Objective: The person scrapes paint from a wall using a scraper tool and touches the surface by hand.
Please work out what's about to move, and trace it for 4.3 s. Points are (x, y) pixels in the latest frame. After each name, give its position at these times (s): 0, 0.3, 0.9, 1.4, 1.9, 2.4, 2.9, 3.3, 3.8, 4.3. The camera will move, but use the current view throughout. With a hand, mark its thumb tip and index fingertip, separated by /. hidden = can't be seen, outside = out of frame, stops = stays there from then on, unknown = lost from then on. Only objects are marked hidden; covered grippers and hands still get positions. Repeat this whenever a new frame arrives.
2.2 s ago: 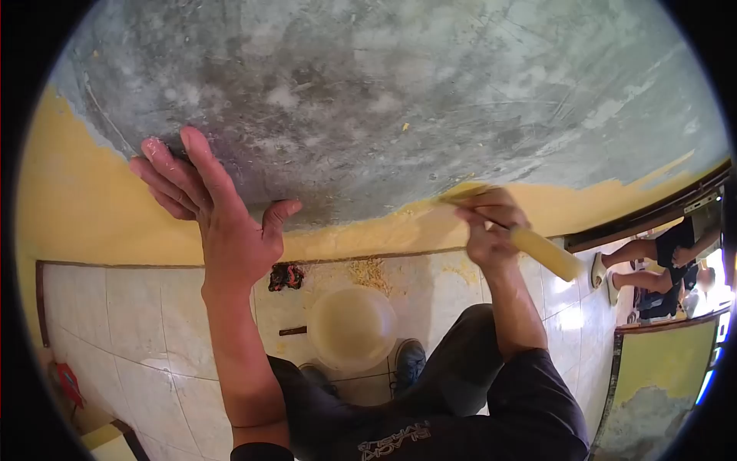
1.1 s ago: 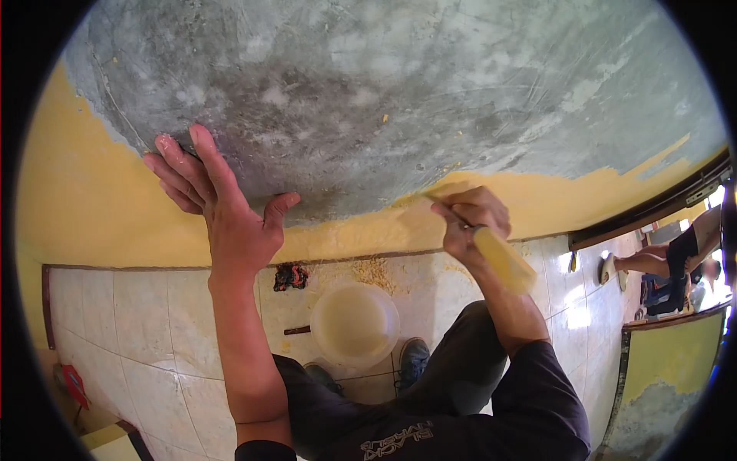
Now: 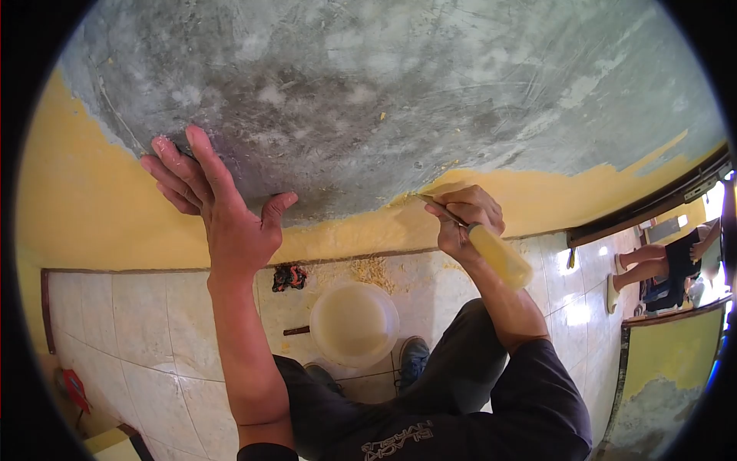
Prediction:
paint scraper with wooden handle: (477, 235) (495, 232) (517, 228) (488, 235) (462, 228) (480, 235) (454, 232) (450, 229) (457, 238) (456, 237)
right hand: (430, 198)/(452, 206) (433, 196)/(459, 205) (444, 189)/(466, 203) (426, 202)/(449, 212) (420, 205)/(438, 210) (417, 204)/(438, 212) (416, 207)/(438, 219) (415, 207)/(434, 219) (417, 205)/(436, 215) (406, 217)/(427, 220)

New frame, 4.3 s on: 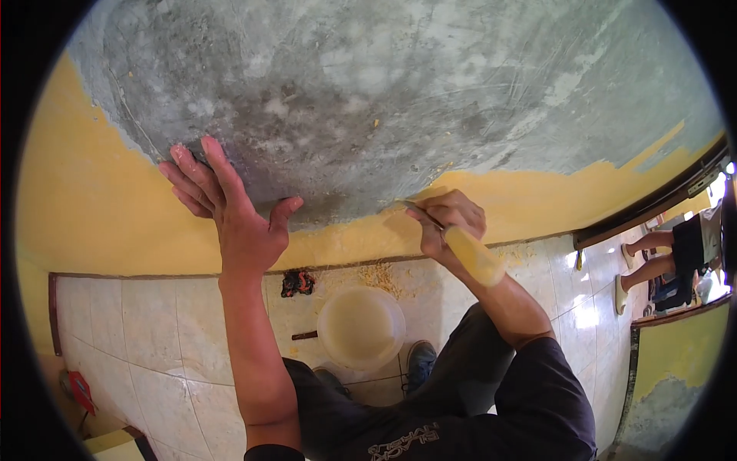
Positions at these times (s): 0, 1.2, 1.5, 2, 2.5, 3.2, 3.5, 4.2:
paint scraper with wooden handle: (454, 236) (431, 233) (502, 217) (489, 232) (427, 245) (370, 302) (375, 314) (378, 312)
right hand: (406, 219)/(425, 220) (410, 224)/(423, 227) (454, 219)/(467, 218) (462, 232)/(467, 232) (427, 266)/(424, 259) (431, 295)/(416, 272) (441, 297)/(428, 270) (435, 308)/(418, 280)

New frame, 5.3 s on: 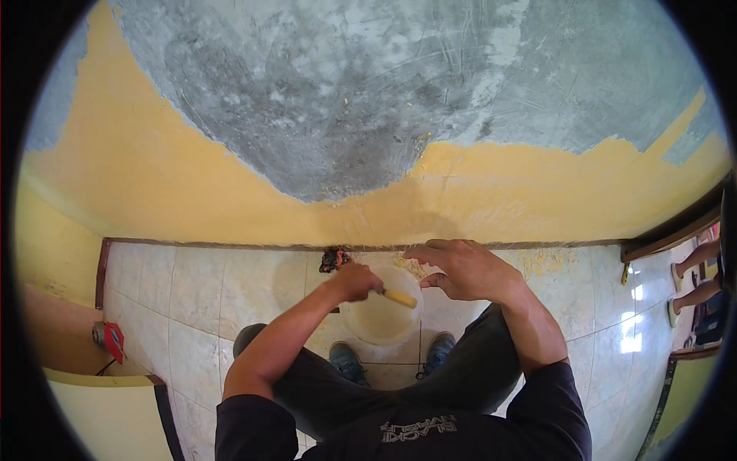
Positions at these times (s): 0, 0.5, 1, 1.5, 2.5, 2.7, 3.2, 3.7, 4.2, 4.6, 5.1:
paint scraper with wooden handle: (387, 293) (355, 179) (357, 176) (365, 192) (367, 200) (357, 194) (369, 198) (368, 196) (356, 200) (361, 201) (341, 196)
left hand: (373, 284)/(383, 282) (380, 176)/(375, 176) (374, 168)/(375, 174) (369, 172)/(376, 170) (369, 183)/(375, 180) (372, 182)/(378, 182) (378, 187)/(377, 179) (377, 183)/(371, 185) (365, 179)/(366, 179) (364, 181)/(366, 181) (362, 184)/(356, 185)
right hand: (426, 286)/(411, 256) (440, 278)/(435, 246) (460, 211)/(452, 186) (447, 169)/(473, 116) (423, 174)/(447, 122) (423, 175)/(446, 124) (442, 162)/(456, 119) (436, 169)/(461, 120) (431, 174)/(460, 120) stops

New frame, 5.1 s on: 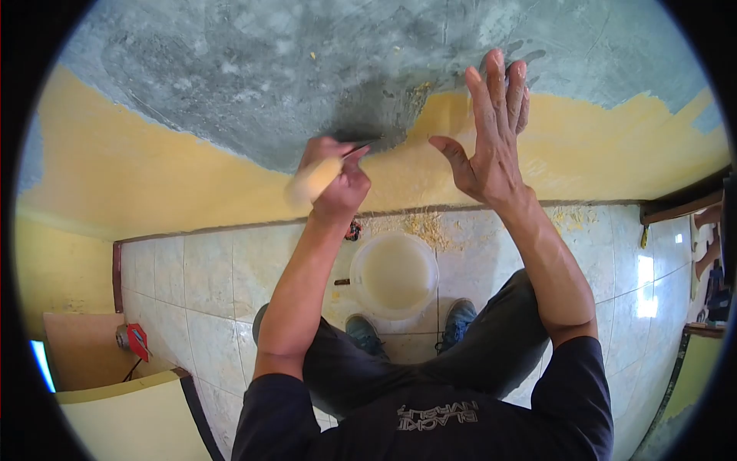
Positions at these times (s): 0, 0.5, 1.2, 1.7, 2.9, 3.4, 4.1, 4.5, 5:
paint scraper with wooden handle: (332, 168) (350, 176) (346, 173) (327, 171) (361, 162) (348, 153) (358, 160) (342, 156) (360, 165)
left hand: (355, 151)/(348, 153) (364, 154)/(357, 159) (356, 153)/(355, 158) (352, 158)/(352, 158) (367, 140)/(369, 141) (370, 139)/(368, 138) (378, 142)/(379, 148) (367, 138)/(372, 143) (374, 143)/(377, 146)

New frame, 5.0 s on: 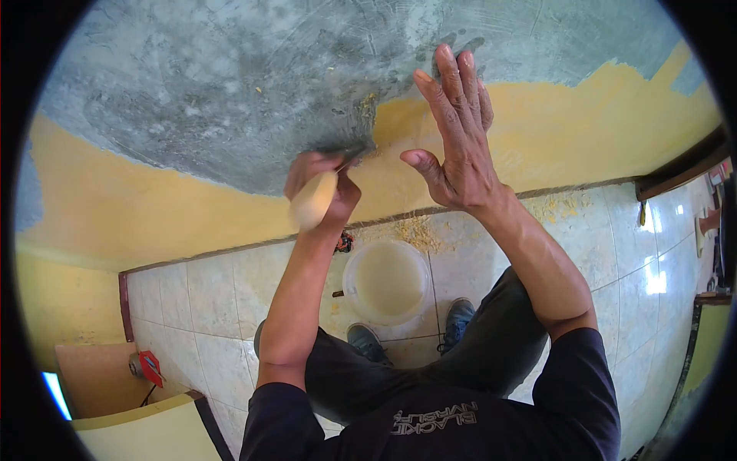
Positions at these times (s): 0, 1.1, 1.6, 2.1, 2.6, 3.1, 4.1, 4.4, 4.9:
paint scraper with wooden handle: (326, 181) (326, 187) (325, 188) (319, 193) (335, 186) (324, 166) (302, 139) (307, 133) (316, 140)
left hand: (338, 159)/(340, 161) (333, 167)/(336, 170) (329, 170)/(331, 171) (335, 167)/(333, 170) (332, 166)/(333, 164) (328, 135)/(328, 131) (343, 115)/(336, 117) (342, 110)/(326, 114) (343, 114)/(334, 120)

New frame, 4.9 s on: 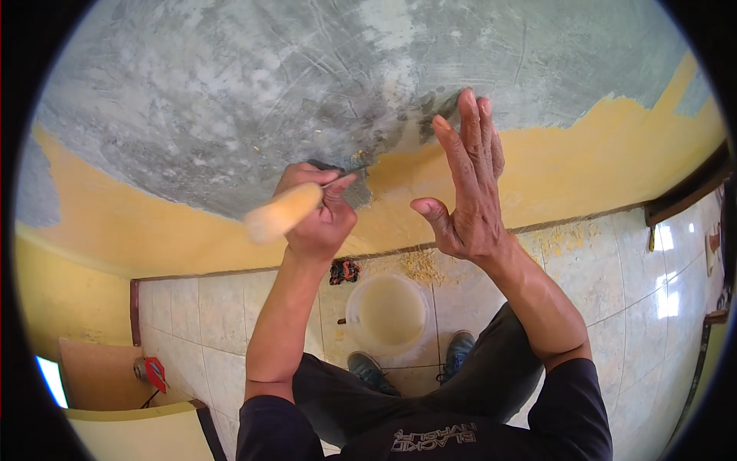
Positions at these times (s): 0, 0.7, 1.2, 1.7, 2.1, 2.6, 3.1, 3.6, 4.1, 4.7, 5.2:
paint scraper with wooden handle: (310, 195) (298, 188) (309, 191) (308, 194) (326, 172) (312, 214) (316, 201) (302, 202) (317, 200) (307, 198) (321, 192)
left hand: (335, 169)/(324, 177) (325, 165)/(315, 172) (334, 169)/(322, 176) (346, 173)/(333, 179) (344, 176)/(331, 172) (333, 174)/(320, 178) (340, 177)/(330, 186) (338, 177)/(323, 187) (335, 187)/(330, 189) (337, 181)/(328, 184) (336, 177)/(327, 185)

